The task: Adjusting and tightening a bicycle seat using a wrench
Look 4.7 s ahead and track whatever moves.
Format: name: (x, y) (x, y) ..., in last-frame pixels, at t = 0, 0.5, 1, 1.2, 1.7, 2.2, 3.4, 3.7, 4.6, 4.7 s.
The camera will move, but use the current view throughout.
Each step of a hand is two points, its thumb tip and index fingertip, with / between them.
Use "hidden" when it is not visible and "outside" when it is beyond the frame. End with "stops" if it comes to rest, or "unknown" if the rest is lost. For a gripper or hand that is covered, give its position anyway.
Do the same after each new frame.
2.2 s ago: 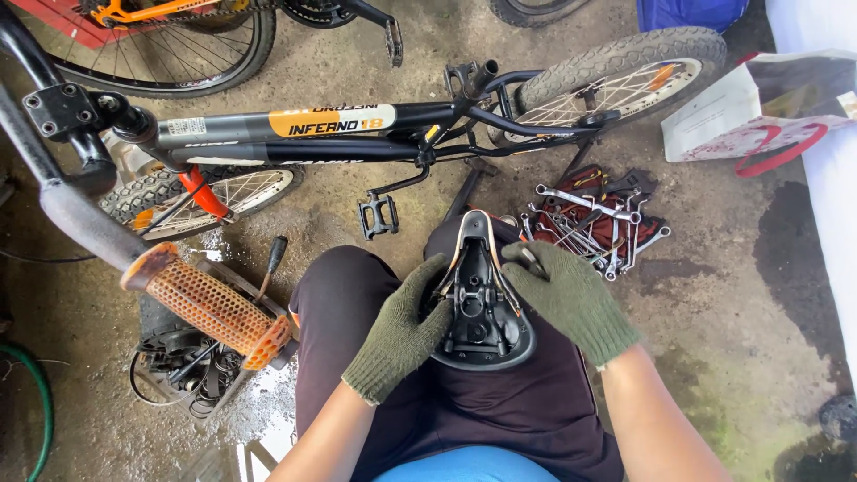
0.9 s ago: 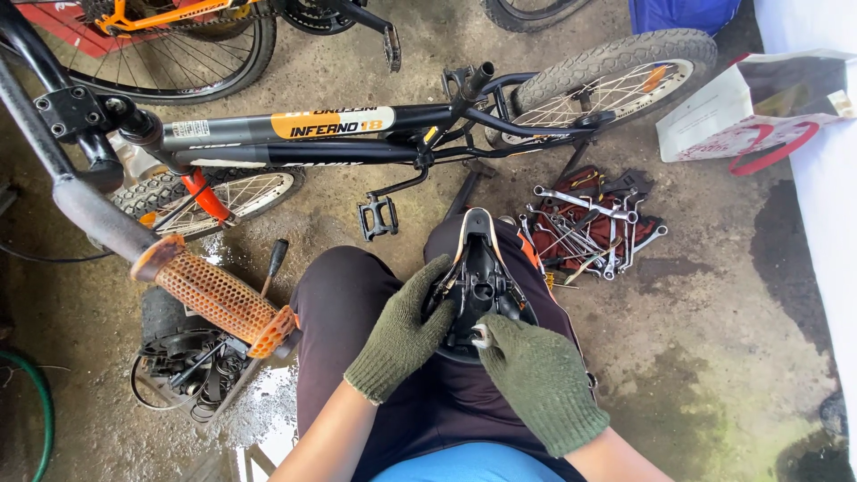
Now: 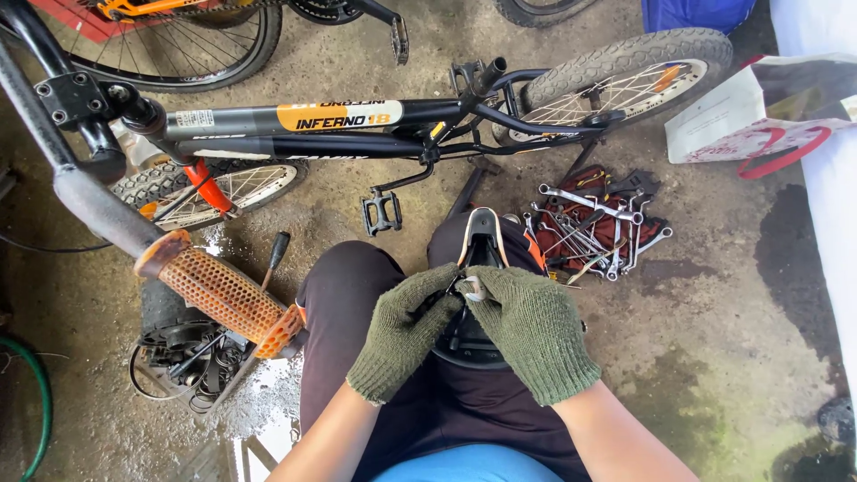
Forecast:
silver combination wrench: (482, 292) (491, 286) (512, 285) (516, 297) (528, 301) (526, 301) (519, 312) stops
left hand: (463, 298)/(461, 269) (465, 308)/(469, 271) (454, 294)/(448, 264) (468, 302)/(460, 265) (460, 314)/(463, 272) (454, 311)/(469, 280) (448, 288)/(463, 263) (459, 299)/(461, 265) stops
right hand: (471, 296)/(471, 273) (473, 296)/(478, 277) (489, 290)/(487, 267) (495, 306)/(497, 276) (504, 314)/(506, 277) (504, 313)/(505, 276) (489, 312)/(502, 272) (487, 308)/(495, 272) stops

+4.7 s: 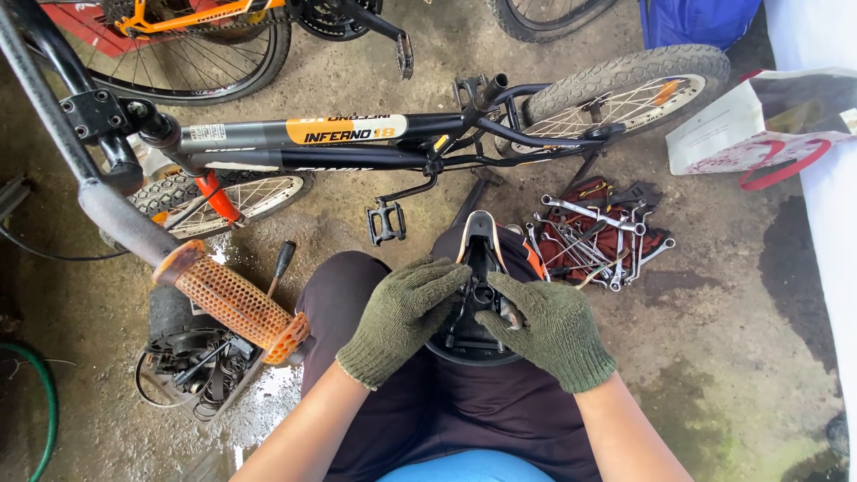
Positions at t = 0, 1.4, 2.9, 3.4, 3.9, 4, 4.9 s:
silver combination wrench: (512, 315) (540, 312) stops
left hand: (455, 298)/(469, 267) (456, 298)/(461, 274) (468, 302)/(463, 265) (474, 289)/(459, 271) (454, 297)/(462, 276) stops
right hand: (486, 314)/(490, 279) (513, 309)/(519, 287) stops

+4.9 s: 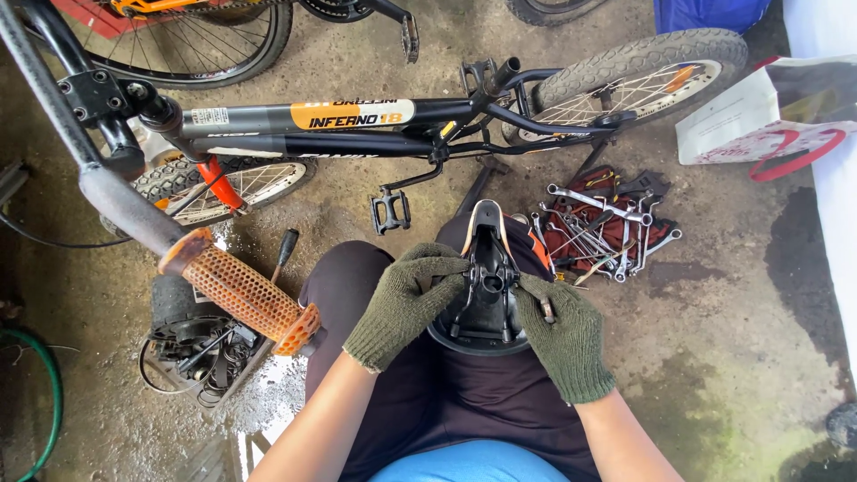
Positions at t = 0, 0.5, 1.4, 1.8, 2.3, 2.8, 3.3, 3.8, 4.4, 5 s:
silver combination wrench: (546, 309) (545, 314) (476, 244) (471, 246) (471, 245) (472, 243) (499, 248) (494, 278) (488, 288) (530, 303)
right hand: (524, 301)/(525, 280) (520, 307)/(521, 285) (482, 259)/(488, 248) (486, 253)/(495, 247) (487, 253)/(496, 245) (487, 252)/(493, 240) (479, 271)/(471, 251) (469, 283)/(468, 261) (473, 287)/(462, 265) (486, 311)/(520, 275)

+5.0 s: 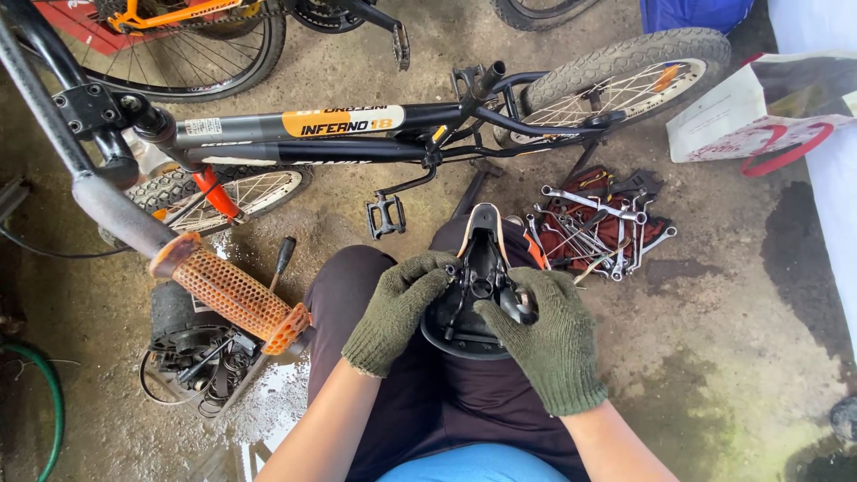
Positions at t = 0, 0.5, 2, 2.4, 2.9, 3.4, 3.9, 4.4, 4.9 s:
silver combination wrench: (525, 304) (518, 318) (510, 295) stops
small metal nut: (450, 270) (449, 278) (461, 305) (445, 297) (453, 299) (450, 285) (452, 283) (454, 281) hidden
left hand: (447, 277)/(458, 277) (446, 289)/(456, 271) (464, 306)/(467, 287) (456, 298)/(453, 276) (464, 303)/(464, 283) (448, 299)/(450, 279) (452, 294)/(456, 276) (462, 284)/(461, 269) (460, 285)/(460, 272)
right hand: (483, 313)/(514, 277) (472, 307)/(506, 273) (483, 310)/(510, 272) (480, 289)/(491, 272) (474, 290)/(499, 273) (476, 301)/(495, 278) (473, 307)/(505, 274) (471, 300)/(506, 273) (475, 295)/(501, 270)

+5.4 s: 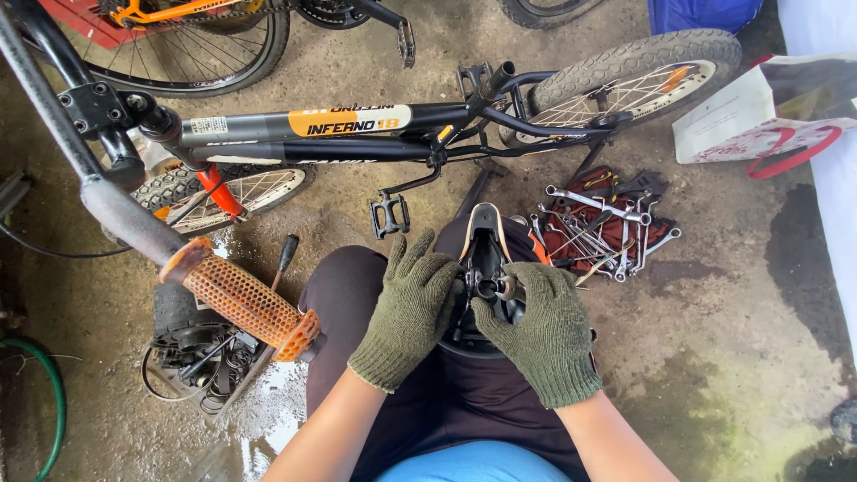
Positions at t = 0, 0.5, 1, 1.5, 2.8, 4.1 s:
left hand: (466, 282)/(461, 265) (457, 280)/(465, 262) (449, 286)/(464, 253) (454, 299)/(452, 285) (463, 337)/(470, 309) (457, 294)/(456, 262)
right hand: (481, 307)/(509, 269) (482, 290)/(506, 268) (482, 290)/(507, 268) (479, 288)/(510, 266) (485, 312)/(503, 270) (488, 315)/(505, 270)

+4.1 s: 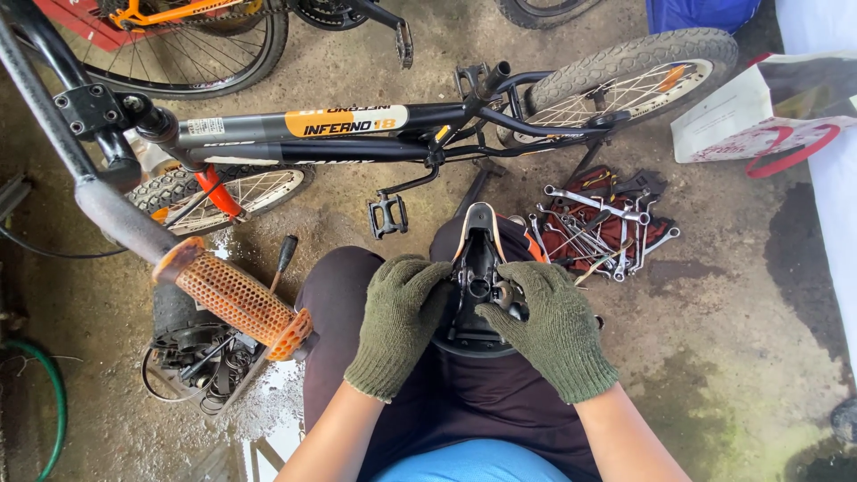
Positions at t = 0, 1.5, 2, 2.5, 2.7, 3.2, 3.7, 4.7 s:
left hand: (455, 292)/(454, 260) (453, 292)/(460, 271) (464, 281)/(464, 266) (441, 284)/(464, 262) (456, 283)/(459, 257) (450, 293)/(457, 252) (459, 285)/(462, 276) (454, 294)/(455, 254)
right hand: (486, 313)/(503, 268) (488, 312)/(507, 266) (489, 313)/(507, 268) (490, 312)/(508, 267) (488, 313)/(507, 268) (490, 312)/(508, 267) (501, 296)/(517, 252) (490, 304)/(507, 269)

